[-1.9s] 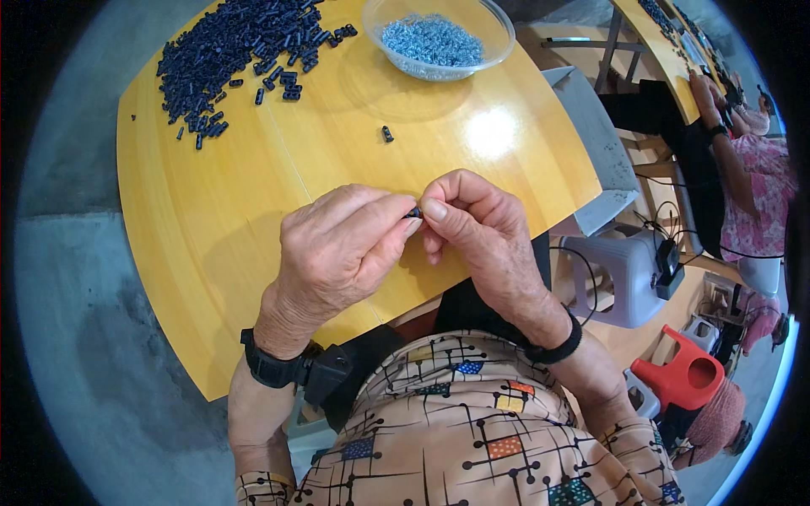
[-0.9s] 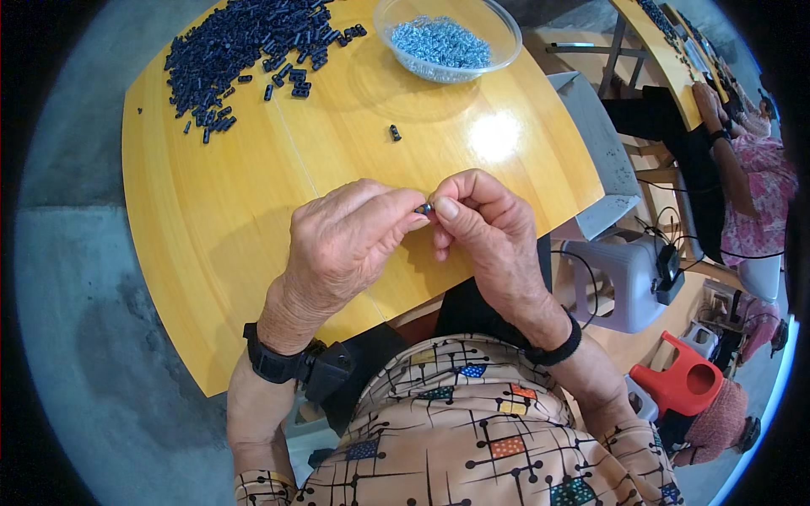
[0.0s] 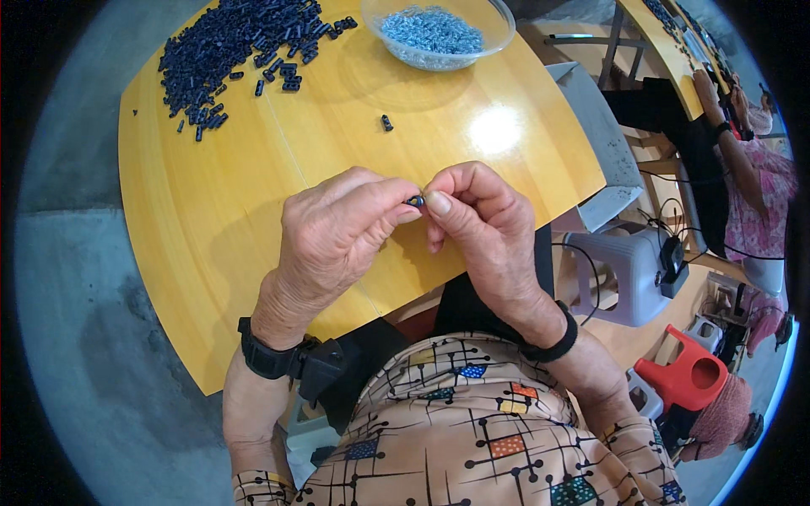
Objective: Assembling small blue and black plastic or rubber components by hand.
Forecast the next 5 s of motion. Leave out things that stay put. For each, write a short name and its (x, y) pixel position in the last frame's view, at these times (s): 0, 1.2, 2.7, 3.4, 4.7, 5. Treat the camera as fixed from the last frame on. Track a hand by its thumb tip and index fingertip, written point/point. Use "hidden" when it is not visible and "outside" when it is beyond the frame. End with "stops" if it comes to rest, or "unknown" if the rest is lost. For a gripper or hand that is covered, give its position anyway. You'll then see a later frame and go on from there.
small black plastic clip half: (414, 201) (416, 212) (407, 210) (388, 190) (393, 196) (399, 202)
small black plastic clip half: (386, 123) (386, 123) (386, 123) (386, 123) (425, 197) (416, 205)
left hand: (412, 213)/(405, 193) (416, 221)/(407, 199) (414, 219)/(399, 201) (397, 201)/(387, 185) (396, 206)/(386, 185) (398, 210)/(392, 188)
right hand: (431, 195)/(428, 201) (434, 198)/(425, 202) (412, 198)/(412, 197) (397, 180)/(399, 170) (439, 189)/(425, 182) (427, 195)/(414, 187)

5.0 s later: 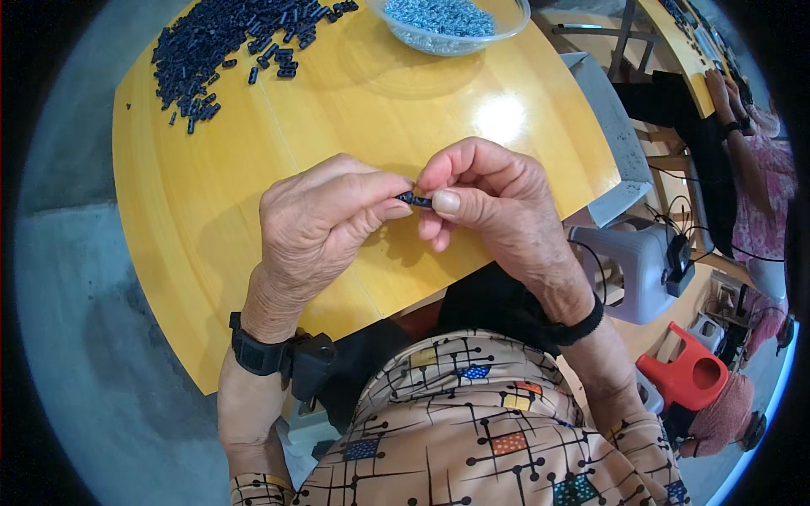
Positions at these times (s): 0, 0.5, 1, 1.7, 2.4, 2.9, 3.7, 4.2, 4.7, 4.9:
small black plastic clip half: (405, 197) (410, 200) (407, 204) (405, 206) (419, 220) (432, 229) (422, 218) (398, 206) hidden hidden
small black plastic clip half: (424, 202) (423, 204) (413, 203) (409, 206) (431, 220) (440, 229) (425, 218) (411, 205) hidden hidden
left hand: (404, 207)/(398, 182) (406, 210)/(402, 189) (399, 218)/(395, 195) (402, 214)/(396, 198) (418, 233)/(406, 206) (432, 244)/(424, 210) (413, 225)/(415, 200) (405, 212)/(402, 188) (391, 198)/(396, 185) (390, 205)/(394, 193)
right hand: (436, 190)/(421, 182) (434, 196)/(424, 186) (427, 196)/(418, 188) (416, 200)/(415, 187) (433, 212)/(422, 184) (441, 223)/(423, 196) (427, 209)/(412, 197) (426, 190)/(412, 179) (425, 188)/(411, 157) (411, 207)/(397, 170)

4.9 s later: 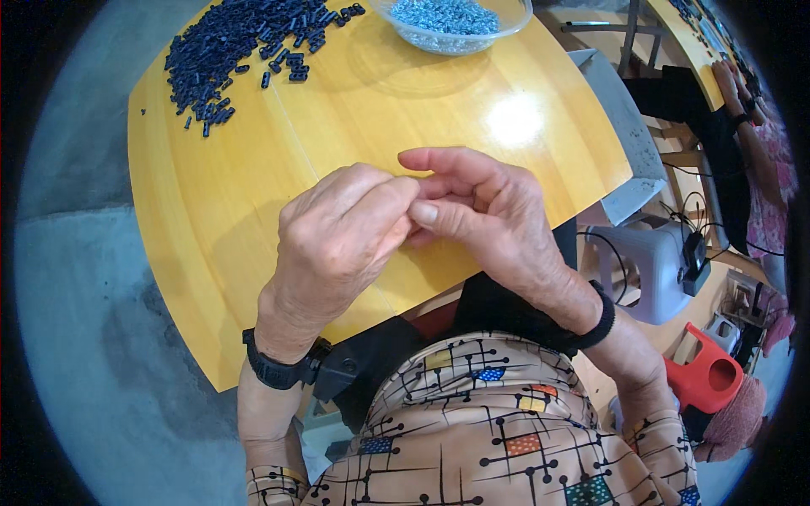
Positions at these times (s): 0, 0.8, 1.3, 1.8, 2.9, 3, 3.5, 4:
left hand: (401, 203)/(405, 189) (388, 209)/(407, 189) (376, 215)/(396, 187) (371, 219)/(390, 180) (386, 224)/(388, 142) (390, 222)/(390, 141) (393, 223)/(415, 161) (391, 219)/(399, 148)
right hand: (422, 203)/(408, 169) (406, 208)/(397, 173) (396, 219)/(391, 181) (397, 220)/(382, 185) (388, 224)/(383, 207) (388, 225)/(383, 207) (384, 227)/(381, 204) (385, 220)/(391, 205)

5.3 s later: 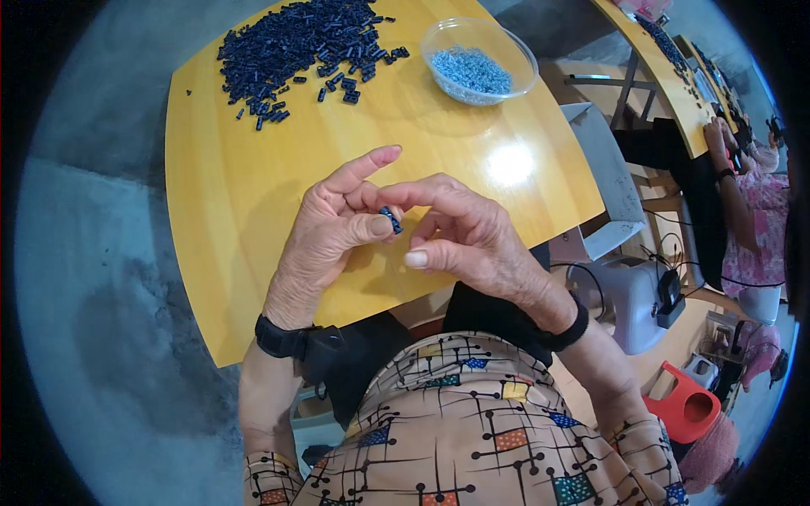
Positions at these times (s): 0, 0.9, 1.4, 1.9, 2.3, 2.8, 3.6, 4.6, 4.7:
small black plastic clip half: (390, 220) (401, 231) (384, 221) (377, 227) (369, 223) (382, 220) (594, 153) hidden hidden
small black plastic clip half: (394, 223) (403, 229) (387, 222) (379, 228) (372, 224) (384, 221) (597, 154) hidden hidden
left hand: (397, 224)/(390, 151) (390, 228)/(402, 215) (374, 216)/(390, 214) (363, 228)/(390, 215) (355, 223)/(386, 218) (371, 216)/(392, 226) (369, 204)/(374, 201) (335, 148)/(329, 116) (300, 144)/(292, 120)
right hand: (411, 259)/(393, 197) (386, 255)/(399, 217) (370, 249)/(381, 203) (360, 256)/(368, 210) (352, 247)/(359, 207) (362, 245)/(366, 205) (586, 170)/(582, 145) (494, 213)/(484, 188) (473, 212)/(462, 188)

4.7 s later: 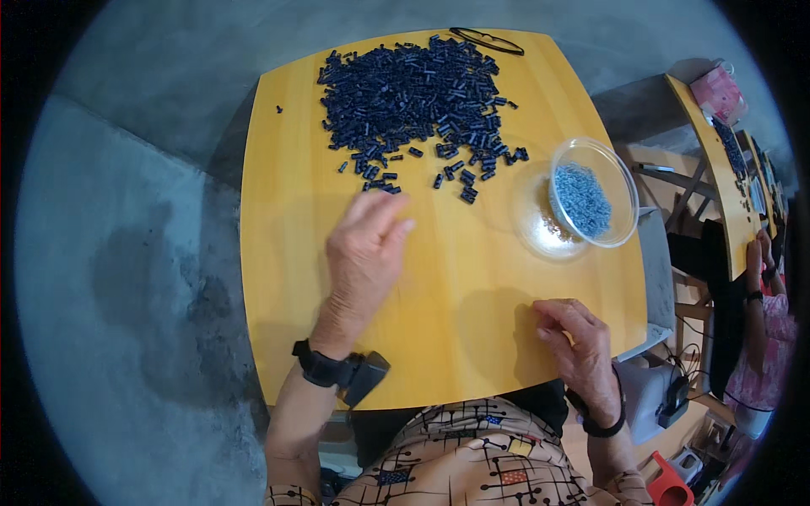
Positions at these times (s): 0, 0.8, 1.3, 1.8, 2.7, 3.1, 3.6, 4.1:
small black plastic clip half: (389, 177) (389, 177) (407, 170) (433, 196) (483, 247) (499, 270) (507, 265) (512, 271)
left hand: (405, 225)/(402, 198) (387, 167)/(386, 160) (403, 179)/(397, 170) (414, 177)/(413, 172) (477, 257)/(465, 245) (483, 276)/(482, 267) (489, 277)/(493, 258) (488, 271)/(497, 258)
right hand: (546, 332)/(544, 311) (539, 319)/(538, 308) (536, 320)/(536, 307) (536, 322)/(535, 308) (608, 266)/(608, 255) (611, 238)/(609, 229) (546, 311)/(548, 293) (593, 208)/(588, 200)

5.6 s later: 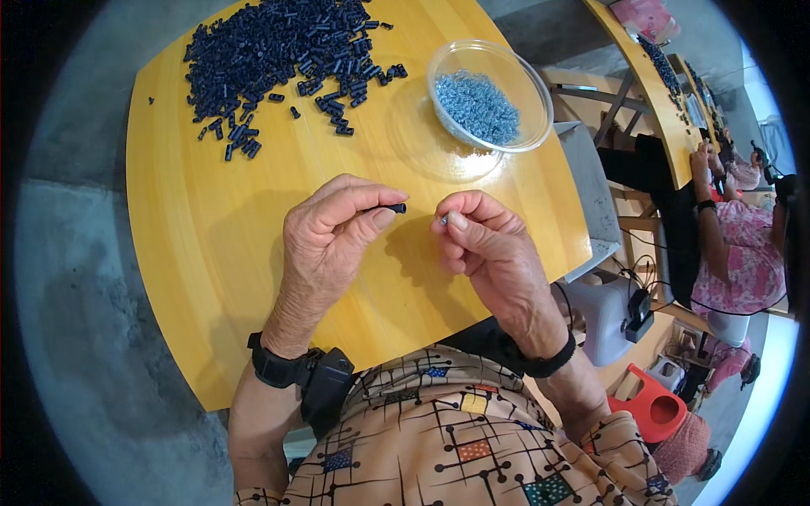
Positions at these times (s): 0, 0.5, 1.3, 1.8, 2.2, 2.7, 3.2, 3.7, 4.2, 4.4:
small black plastic clip half: (395, 207) (399, 212) (418, 231) (419, 236) stops
tiny metal spring: (443, 220) (449, 220) (426, 234) (427, 238) (427, 234) hidden hidden hidden hidden hidden
left hand: (388, 215)/(392, 198) (392, 216)/(395, 206) (411, 232)/(415, 220) (414, 234)/(413, 226) (413, 231)/(412, 224) (413, 228)/(411, 223) (415, 234)/(411, 228) (413, 232)/(411, 227) (419, 242)/(418, 223) (418, 244)/(418, 226)
right hand: (456, 213)/(441, 208) (456, 217)/(446, 208) (433, 225)/(425, 217) (431, 228)/(425, 218) (431, 223)/(425, 214) (431, 224)/(424, 217) (426, 230)/(427, 214) (428, 223)/(420, 214) stops

